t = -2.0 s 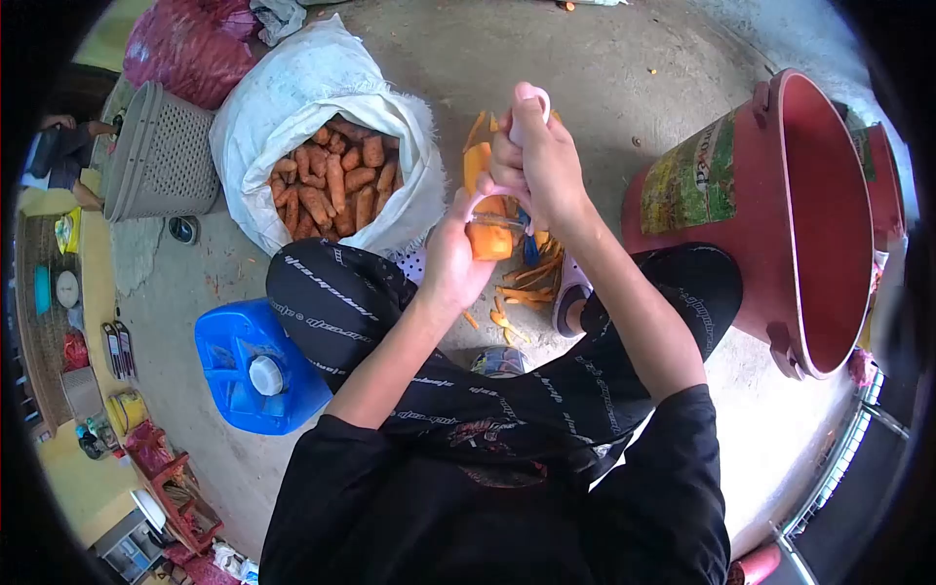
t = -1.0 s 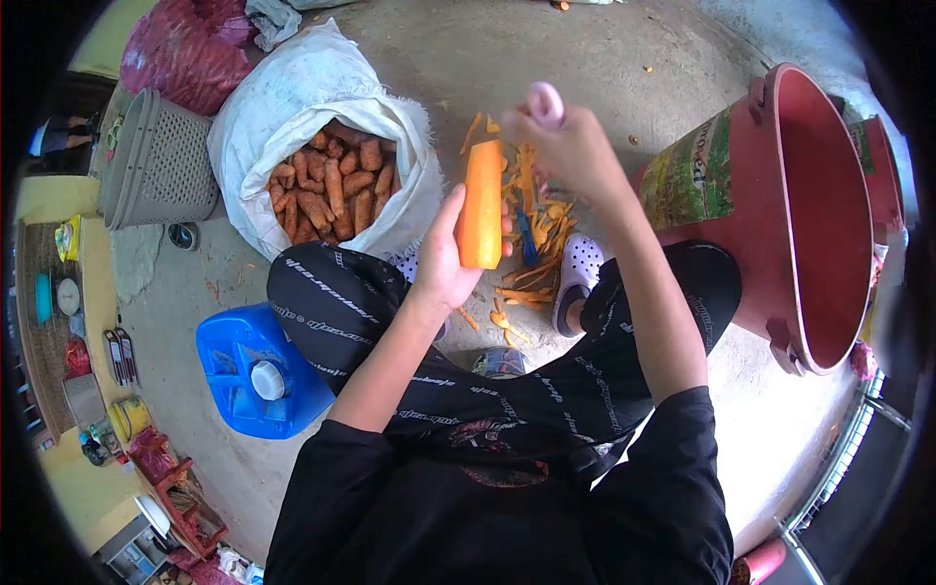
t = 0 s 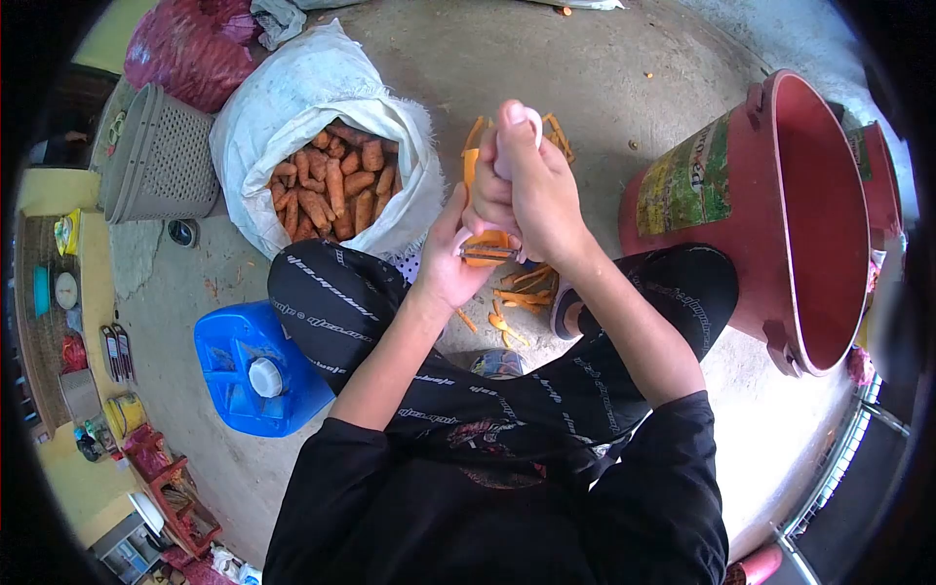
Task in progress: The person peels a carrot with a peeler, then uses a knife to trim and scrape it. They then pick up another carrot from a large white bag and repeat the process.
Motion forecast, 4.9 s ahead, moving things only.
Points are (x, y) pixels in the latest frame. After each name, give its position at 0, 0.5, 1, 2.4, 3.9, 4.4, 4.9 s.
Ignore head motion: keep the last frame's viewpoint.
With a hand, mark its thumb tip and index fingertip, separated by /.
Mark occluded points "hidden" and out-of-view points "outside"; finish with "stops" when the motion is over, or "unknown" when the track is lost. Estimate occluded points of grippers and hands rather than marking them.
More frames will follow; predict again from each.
peeled orange carrot: (480, 212) (490, 222) (482, 203) (501, 230) (511, 242) (517, 240) (496, 221)
pink Y-shaped peeler: (503, 197) (529, 142) (573, 135) (526, 149) (563, 147) (596, 113) (577, 131)
left hand: (457, 187)/(491, 187) (462, 193)/(498, 193) (455, 183)/(492, 171) (468, 197)/(511, 202) (491, 207)/(525, 222) (490, 216)/(527, 229) (476, 203)/(504, 200)
right hand: (517, 104)/(491, 159) (532, 86)/(516, 112) (629, 55)/(588, 82) (536, 81)/(510, 107) (594, 67)/(565, 98) (618, 53)/(602, 70) (624, 65)/(590, 77)

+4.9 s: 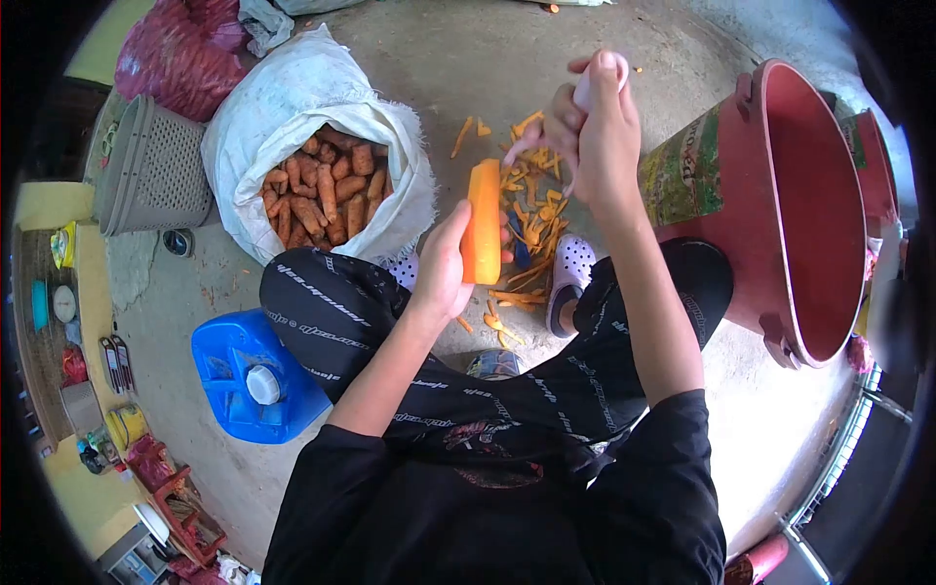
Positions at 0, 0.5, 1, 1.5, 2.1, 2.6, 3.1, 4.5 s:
peeled orange carrot: (483, 222) (482, 225) (476, 217) (476, 223) (494, 236) (464, 209) (500, 233) (510, 246)
pink Y-shaped peeler: (560, 129) (512, 154) (553, 121) (488, 193) (580, 98) (493, 189) (527, 124) (564, 109)
left hand: (462, 205)/(491, 201) (457, 202)/(488, 206) (454, 197)/(490, 192) (452, 196)/(481, 198) (466, 209)/(509, 212) (445, 198)/(470, 189) (475, 207)/(516, 213) (487, 219)/(523, 229)
right hand: (605, 59)/(572, 73) (540, 90)/(517, 108) (595, 62)/(569, 78) (499, 111)/(483, 140) (598, 39)/(585, 54) (507, 106)/(487, 144) (548, 53)/(532, 78) (583, 53)/(572, 72)

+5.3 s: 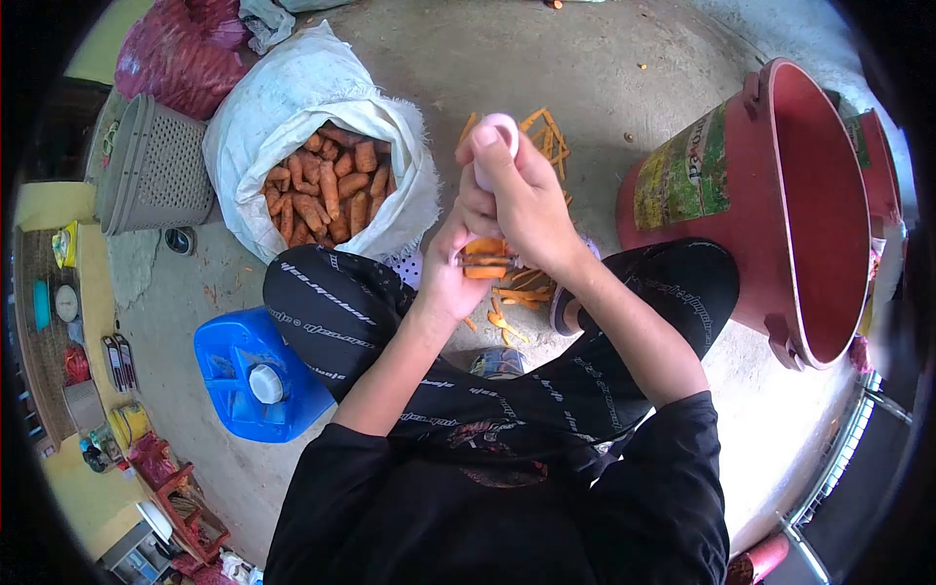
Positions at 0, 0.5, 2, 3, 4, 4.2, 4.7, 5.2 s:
peeled orange carrot: (484, 254) (500, 236) (465, 209) (482, 214) (473, 224) (475, 225) (483, 224) (500, 208)
pink Y-shaped peeler: (490, 197) (575, 129) (546, 153) stops
blue-handled knife: hidden hidden (518, 200) (558, 161) (502, 226) (504, 227) (511, 217) hidden
left hand: (458, 203)/(487, 195) (475, 213)/(514, 215) (483, 200)/(475, 198) (497, 221)/(482, 218) (477, 241)/(462, 232) (477, 242)/(463, 233) (495, 228)/(482, 213) (501, 229)/(484, 204)
right hand: (483, 130)/(465, 162) (583, 74)/(577, 86) (556, 151)/(560, 159) (551, 178)/(562, 183) (502, 240)/(520, 245) (504, 241)/(521, 246) (507, 229)/(520, 230) (493, 196)/(514, 194)

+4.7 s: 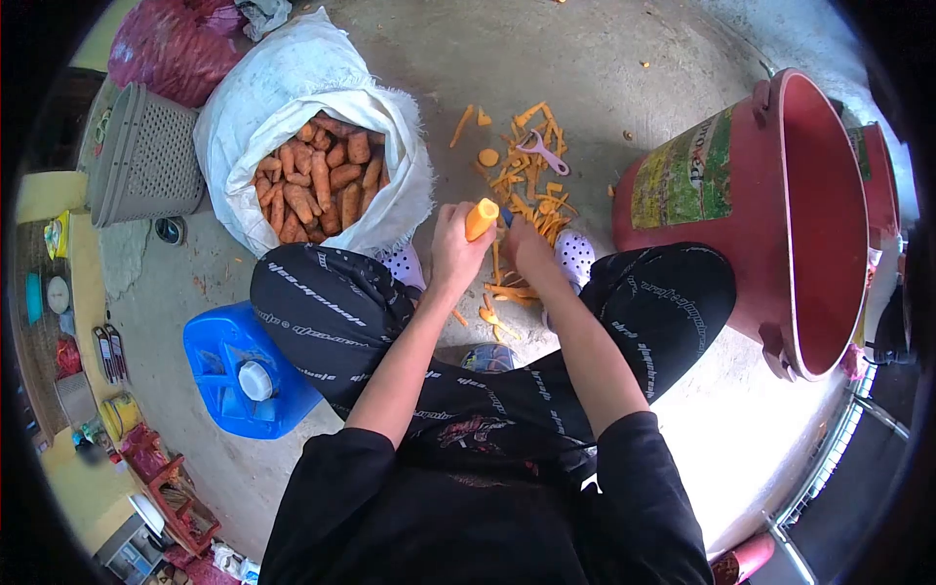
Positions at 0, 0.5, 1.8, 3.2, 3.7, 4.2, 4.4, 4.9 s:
peeled orange carrot: (478, 222) (496, 207) hidden hidden hidden hidden hidden hidden
blue-handled knife: (507, 218) hidden (505, 182) (516, 193) (506, 213) (506, 208) (503, 207) (501, 213)
unpeeled carrot: hidden hidden (369, 185) (457, 208) stops
left hand: (490, 227)/(477, 211) (497, 229)/(479, 203) (380, 176)/(366, 181) (489, 215)/(470, 195) (487, 224)/(476, 192) (486, 221)/(477, 186) (488, 221)/(475, 188) (484, 225)/(472, 200)
right hand: (502, 227)/(515, 228) (489, 195)/(511, 193) (511, 199)/(519, 191) (475, 221)/(523, 191) (451, 248)/(519, 210) (451, 242)/(516, 209) (450, 241)/(517, 210) (452, 236)/(515, 217)

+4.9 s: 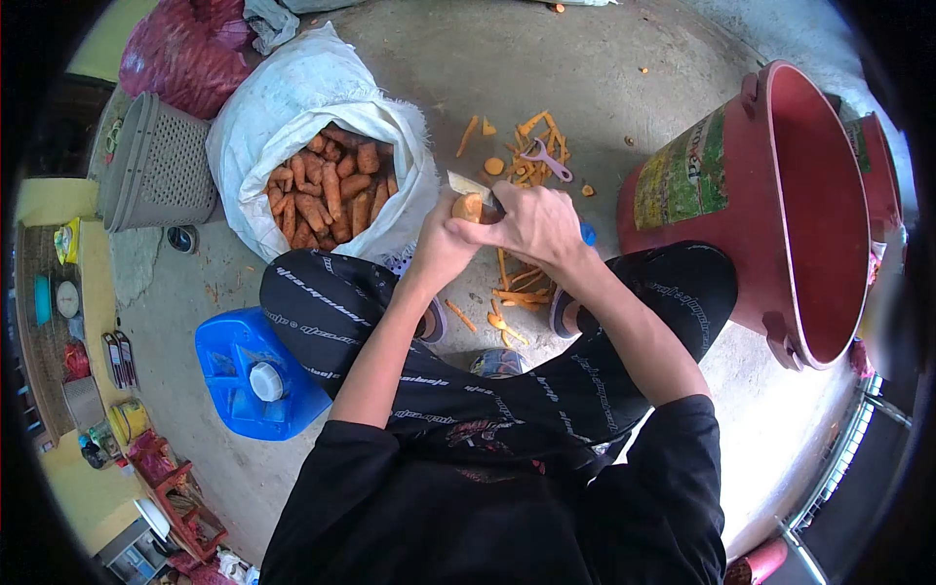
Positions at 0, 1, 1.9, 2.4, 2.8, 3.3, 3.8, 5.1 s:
blue-handled knife: (496, 199) (491, 208) (540, 196) (539, 180) (516, 165) stops
left hand: (487, 224)/(475, 201) (487, 223)/(480, 223) (500, 234)/(475, 196) (461, 182)/(486, 189) (488, 220)/(492, 185) (483, 209)/(502, 202) (454, 180)/(490, 198) (448, 176)/(478, 188)
right hand: (457, 233)/(517, 216) (456, 220)/(506, 217) (542, 125)/(511, 148) (535, 150)/(532, 150) (474, 200)/(527, 188) (474, 204)/(533, 180) (471, 200)/(532, 172) (463, 199)/(531, 179)

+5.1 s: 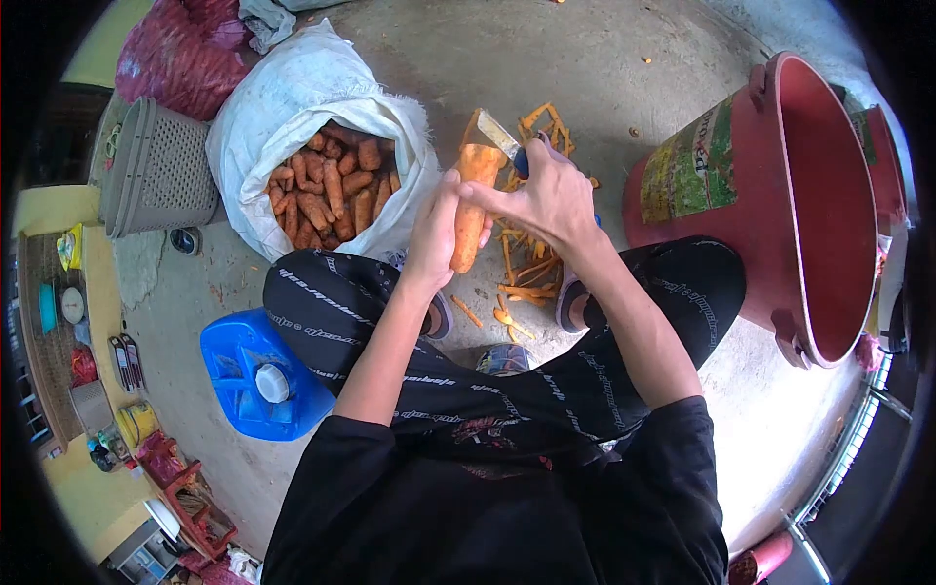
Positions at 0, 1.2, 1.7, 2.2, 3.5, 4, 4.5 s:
blue-handled knife: (518, 156) (505, 176) (505, 180) (489, 181) (595, 200) (543, 158) (543, 169)
unpeeled carrot: (471, 208) (475, 215) (474, 216) (473, 210) (445, 200) (459, 206) (462, 204)
left hand: (450, 174)/(481, 185) (453, 181)/(481, 193) (455, 175)/(485, 190) (440, 177)/(465, 179) (421, 172)/(449, 175) (439, 175)/(467, 181) (442, 173)/(468, 178)
right hand: (465, 198)/(536, 175) (463, 192)/(518, 203) (469, 185)/(517, 201) (465, 194)/(480, 188) (528, 181)/(557, 151) (509, 142)/(524, 179) (520, 141)/(519, 167)

